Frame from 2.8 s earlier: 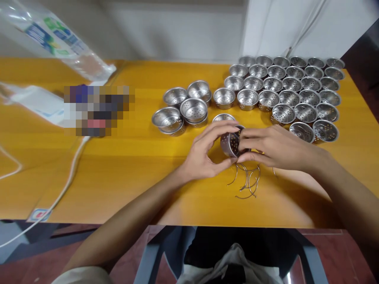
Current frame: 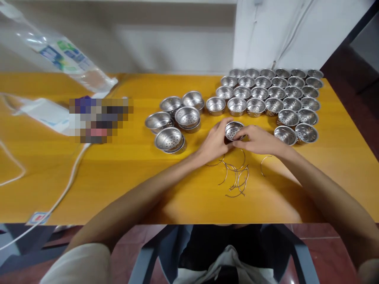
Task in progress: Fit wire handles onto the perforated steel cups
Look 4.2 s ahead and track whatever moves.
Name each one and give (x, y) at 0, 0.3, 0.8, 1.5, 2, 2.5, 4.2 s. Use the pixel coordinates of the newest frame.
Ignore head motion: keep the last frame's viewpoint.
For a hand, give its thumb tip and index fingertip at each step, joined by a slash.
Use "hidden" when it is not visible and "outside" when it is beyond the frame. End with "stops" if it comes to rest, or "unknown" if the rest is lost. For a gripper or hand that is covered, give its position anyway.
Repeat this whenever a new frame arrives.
perforated steel cup: (234, 131) (230, 132) (216, 127) (160, 136) (168, 134) stops
perforated steel cup: (285, 136) (285, 136) (285, 136) (285, 136) (281, 137) (240, 132) (222, 119)
left hand: (234, 142)/(235, 121) (228, 143)/(231, 120) (227, 138)/(221, 114) (174, 146)/(166, 147) (177, 147)/(168, 144) (240, 144)/(239, 119) (225, 135)/(237, 127)

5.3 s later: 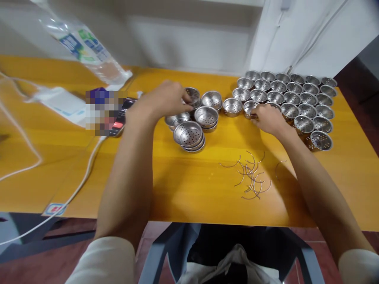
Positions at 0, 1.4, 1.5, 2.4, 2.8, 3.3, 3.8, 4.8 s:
perforated steel cup: (251, 110) (251, 111) (249, 115) (211, 92) (211, 96) stops
perforated steel cup: (232, 106) (232, 106) (232, 106) (232, 106) (231, 108) (238, 117) (243, 117) (200, 114)
left hand: (198, 99)/(188, 97) (238, 119)/(265, 99) (237, 120)/(267, 102) (221, 98)/(208, 97) (216, 101)/(209, 104) (218, 105)/(212, 104) (249, 127)/(255, 98) unknown
right hand: (254, 117)/(252, 115) (258, 100)/(271, 120) (256, 102)/(270, 118) unknown

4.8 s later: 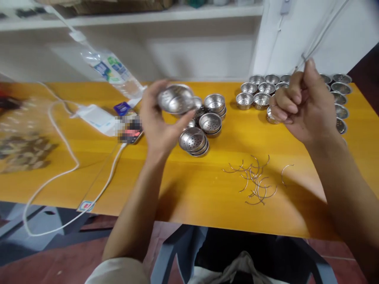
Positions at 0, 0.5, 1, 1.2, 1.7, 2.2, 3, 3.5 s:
perforated steel cup: (201, 120) (180, 119) stops
perforated steel cup: (272, 114) (272, 114) (274, 113) (260, 128) (250, 114) (247, 113) (211, 118) (214, 116)
right hand: (314, 45)/(295, 102) (250, 137)/(259, 144) (273, 119)/(269, 122) (263, 125)/(259, 123) (258, 109)/(249, 107) (240, 111)/(263, 125) (244, 148)/(257, 153) (263, 115)/(259, 111)

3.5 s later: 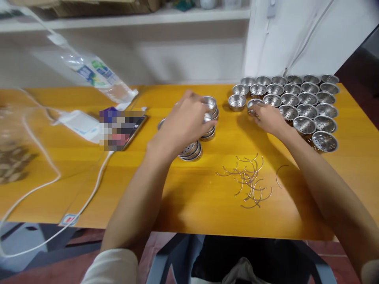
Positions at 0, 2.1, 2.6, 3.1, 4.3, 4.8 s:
perforated steel cup: (255, 106) (182, 101) (178, 102) (178, 102) hidden hidden
perforated steel cup: (237, 103) (237, 103) (238, 112) (228, 114) (179, 98) (180, 101)
perforated steel cup: (272, 101) (272, 101) (272, 101) (272, 101) (272, 101) (245, 108)
left hand: (214, 121)/(213, 120) (190, 110)/(181, 92) (189, 101)/(182, 68) (237, 130)/(245, 100) (213, 103)/(207, 102) (246, 125)/(244, 97)

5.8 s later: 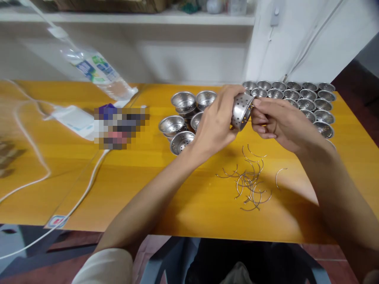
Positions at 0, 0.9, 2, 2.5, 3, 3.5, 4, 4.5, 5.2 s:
perforated steel cup: (242, 110) (158, 95) (168, 119) stops
perforated steel cup: (286, 119) (286, 119) (270, 130) (258, 116) (240, 116) (201, 109) (203, 117) (198, 117) (198, 117)
perforated steel cup: (302, 131) (302, 131) (302, 131) (302, 131) (302, 131) (302, 131) (290, 128) (280, 125) (247, 119)
left hand: (240, 121)/(249, 91) (178, 109)/(159, 64) (177, 108)/(161, 88) (241, 138)/(244, 108) (246, 128)/(245, 103) (213, 129)/(206, 99) (213, 129)/(204, 116) (230, 124)/(224, 104) (244, 130)/(257, 102)
right hand: (250, 94)/(263, 117) (233, 140)/(259, 144) (277, 126)/(272, 126) (264, 115)/(259, 114) (233, 118)/(257, 131) (239, 155)/(250, 157) (261, 132)/(267, 137) (274, 132)/(277, 131) (248, 113)/(252, 123)

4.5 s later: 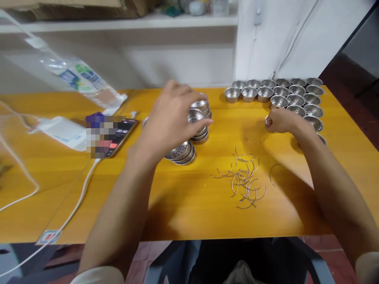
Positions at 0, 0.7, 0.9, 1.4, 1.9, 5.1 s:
perforated steel cup: (271, 122) (231, 119) (229, 118) (226, 113) (228, 126) (169, 144)
pile of curved wire handles: (245, 182) (245, 182) (245, 182) (245, 182) (245, 182) (260, 159)
left hand: (219, 125)/(212, 105) (233, 130)/(243, 101) (231, 127)/(243, 102) (229, 122)/(242, 93) (225, 132)/(228, 108) (246, 165)/(254, 160)
right hand: (266, 129)/(269, 128) (232, 113)/(239, 122) (231, 108)/(245, 125) (231, 104)/(264, 121) (230, 127)/(254, 133) unknown

